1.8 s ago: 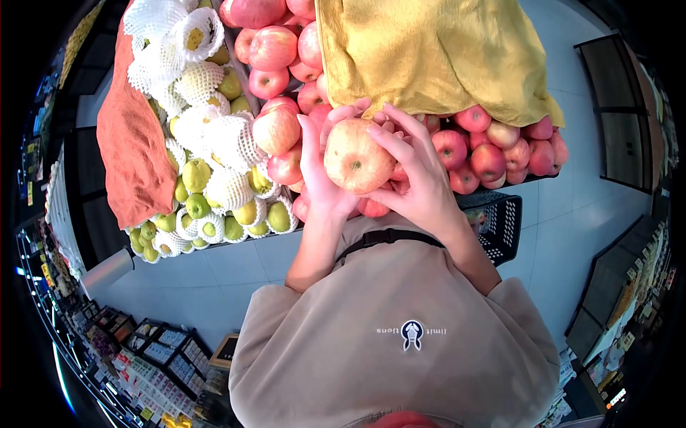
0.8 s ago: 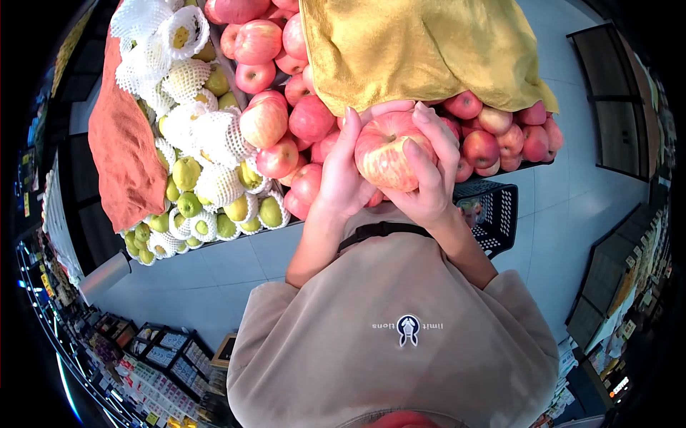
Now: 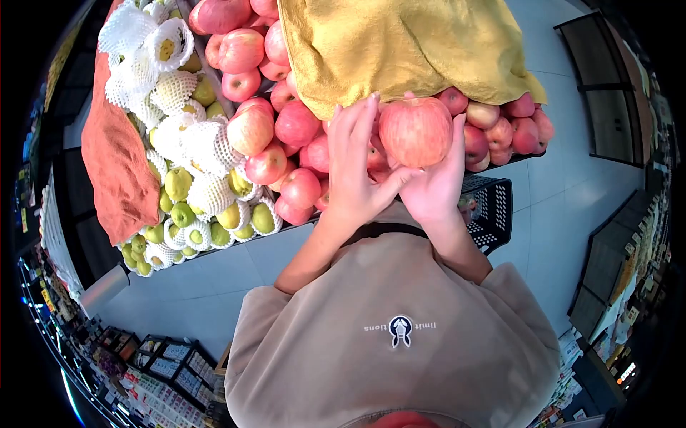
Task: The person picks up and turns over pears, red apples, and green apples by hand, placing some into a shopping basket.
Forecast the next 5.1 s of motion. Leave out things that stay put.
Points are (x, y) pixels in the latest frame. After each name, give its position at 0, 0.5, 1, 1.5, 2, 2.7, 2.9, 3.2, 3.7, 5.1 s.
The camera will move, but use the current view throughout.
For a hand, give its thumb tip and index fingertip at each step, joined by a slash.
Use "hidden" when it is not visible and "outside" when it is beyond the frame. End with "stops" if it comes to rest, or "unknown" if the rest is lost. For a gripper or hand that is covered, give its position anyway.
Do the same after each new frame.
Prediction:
red-yellow streaked apple: (415, 132) (400, 147) (403, 154) (380, 146) (329, 136) (267, 83) stops
left hand: (420, 172)/(377, 101) (394, 167)/(379, 126) (375, 162)/(363, 101) (394, 186)/(355, 114) (359, 170)/(311, 100) (304, 91)/(255, 56) (300, 93)/(252, 62) (272, 109)/(231, 90) unknown
right hand: (467, 119)/(411, 96) (426, 202)/(415, 107) (460, 136)/(392, 112) (437, 127)/(392, 105) (398, 121)/(347, 134) (408, 185)/(380, 184) (413, 199)/(393, 198) (429, 209)/(416, 206) (490, 202)/(488, 201) (510, 199)/(508, 197)

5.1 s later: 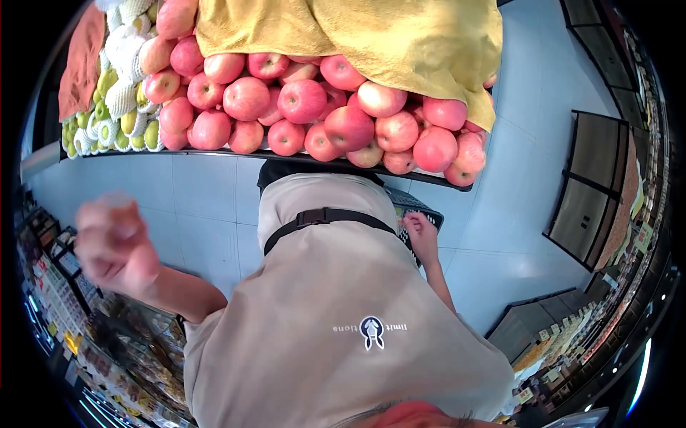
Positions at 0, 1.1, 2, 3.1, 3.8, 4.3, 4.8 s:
red apple: (435, 149) (436, 155) (343, 102) (381, 123) (393, 131) (396, 155) (412, 152)
left hand: (154, 271)/(125, 239) (282, 188)/(287, 172) (306, 118)/(351, 75) (390, 183)/(374, 70) (391, 164)/(400, 96) (384, 142)/(394, 131) (421, 171)/(427, 150)
right hand: (404, 220)/(404, 218) (444, 171)/(444, 139) (387, 131)/(377, 121) (439, 136)/(382, 95) (433, 111)/(377, 88) (388, 155)/(413, 119) (428, 138)/(419, 126)

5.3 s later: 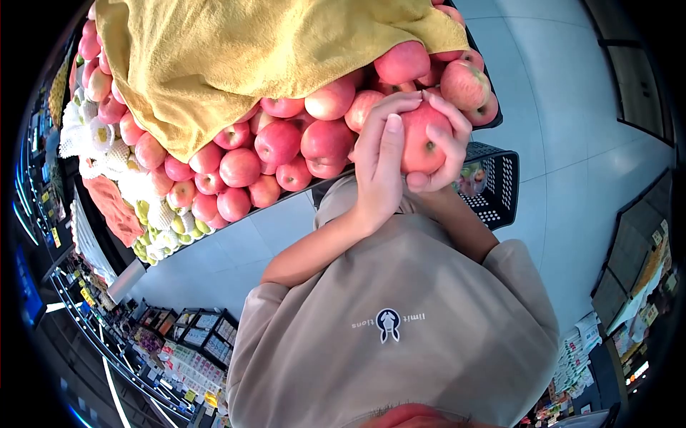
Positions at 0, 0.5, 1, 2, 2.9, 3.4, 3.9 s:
red apple: (422, 138) (423, 114) (421, 105) stops
red apple with yellow patch: (464, 85) (464, 85) (464, 85) (464, 86) (209, 218) (186, 237) (179, 233)
left hand: (393, 122)/(418, 109) (424, 138)/(419, 95) (424, 134)/(420, 98) (420, 132)/(433, 100) (225, 255)/(179, 208) (160, 232)/(183, 199) (156, 250)/(162, 205)
right hand: (410, 189)/(432, 124) (416, 145)/(428, 104) (423, 126)/(426, 112) (453, 99)/(468, 68) (201, 233)/(212, 182) (199, 248)/(167, 250) (189, 236)/(169, 205)

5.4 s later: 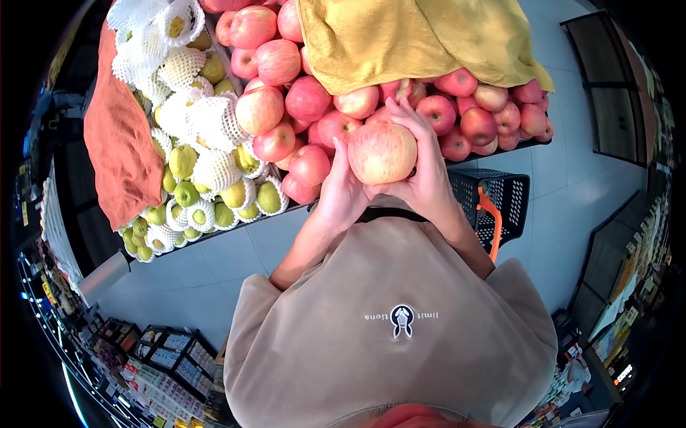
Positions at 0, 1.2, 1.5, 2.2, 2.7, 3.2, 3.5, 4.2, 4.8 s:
red apple with yellow patch: (382, 152) (416, 103) (418, 103) (527, 118) hidden hidden hidden hidden hidden
black shopping basket with orange handle: (490, 205) (490, 205) (490, 205) (511, 215) (492, 207) (498, 217) (500, 230) (475, 258) (434, 263)
left hand: (332, 135)/(376, 126) (394, 177)/(392, 142) (402, 171)/(406, 140) (505, 198)/(520, 185) (486, 226)/(493, 227) (506, 211)/(510, 211) (525, 210)/(526, 212) (540, 259)/(539, 258) (490, 304)/(490, 303)
right hand: (369, 191)/(398, 118) (405, 122)/(425, 89) (408, 133)/(433, 91) (509, 213)/(532, 207) (481, 235)/(480, 236) (502, 214)/(497, 214) (523, 208)/(519, 209) (545, 258)/(541, 253) (498, 302)/(494, 298)

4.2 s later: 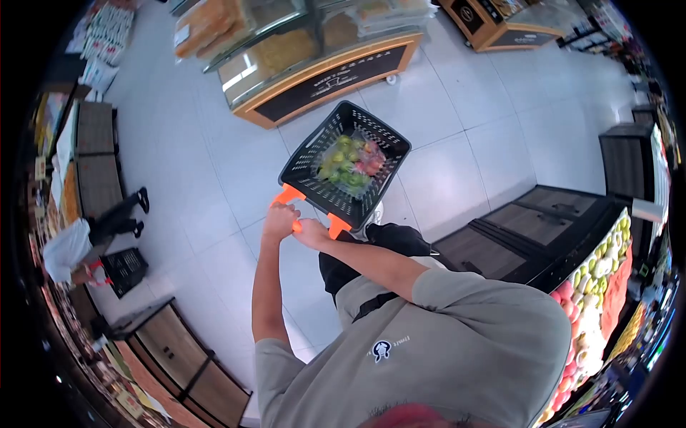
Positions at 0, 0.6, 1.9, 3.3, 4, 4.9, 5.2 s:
black shopping basket with orange handle: (347, 164) (420, 148) (534, 171) (567, 167) stops
yellow-green pear: hidden hidden hidden (568, 233) (577, 235) (593, 236) (596, 234)
left hand: (291, 220)/(293, 220) (360, 135)/(359, 137) (520, 153)/(520, 152) (568, 156)/(567, 154) (570, 159)/(570, 158) (619, 234)/(623, 238) (618, 237)/(621, 240)
right hand: (293, 231)/(297, 231) (351, 143)/(354, 146) (526, 159)/(525, 158) (571, 163)/(573, 162) (606, 234)/(609, 243) (620, 250)/(620, 242) (622, 246)/(619, 241)

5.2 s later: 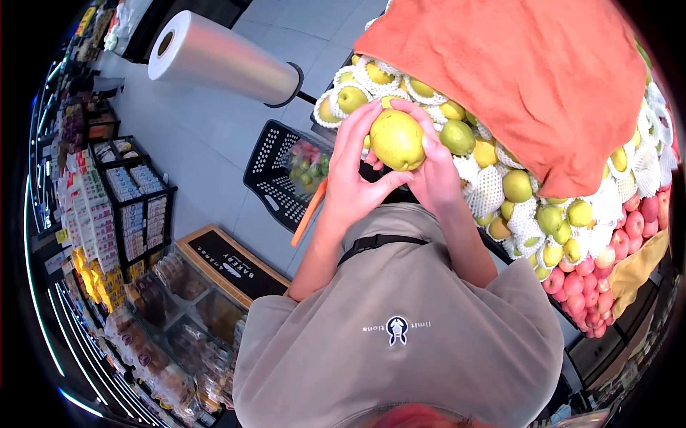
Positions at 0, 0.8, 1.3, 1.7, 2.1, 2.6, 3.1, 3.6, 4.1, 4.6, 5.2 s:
yellow-green pear: (397, 139) (411, 134) (378, 149) (366, 111) (381, 98) (383, 90) stops
green pear with russet blush: hidden hidden (405, 121) (405, 121) (404, 120) (411, 121) (448, 134) (483, 127) (464, 136) (438, 142) (421, 112)
left hand: (418, 183)/(377, 104) (420, 180)/(384, 115) (391, 177)/(370, 121) (372, 127)/(359, 93) (379, 118)/(380, 82) (375, 123)/(385, 79) (419, 132)/(453, 117) (479, 154)/(472, 93) (435, 119)/(458, 123) (436, 157)/(437, 118) (428, 138)/(418, 92)
right hand: (427, 137)/(387, 107) (444, 120)/(398, 116) (419, 144)/(414, 141) (406, 144)/(415, 119) (394, 138)/(406, 108) (410, 125)/(418, 116) (433, 161)/(463, 120) (446, 158)/(502, 116) (440, 163)/(488, 107) (425, 173)/(459, 120) (441, 162)/(465, 128)

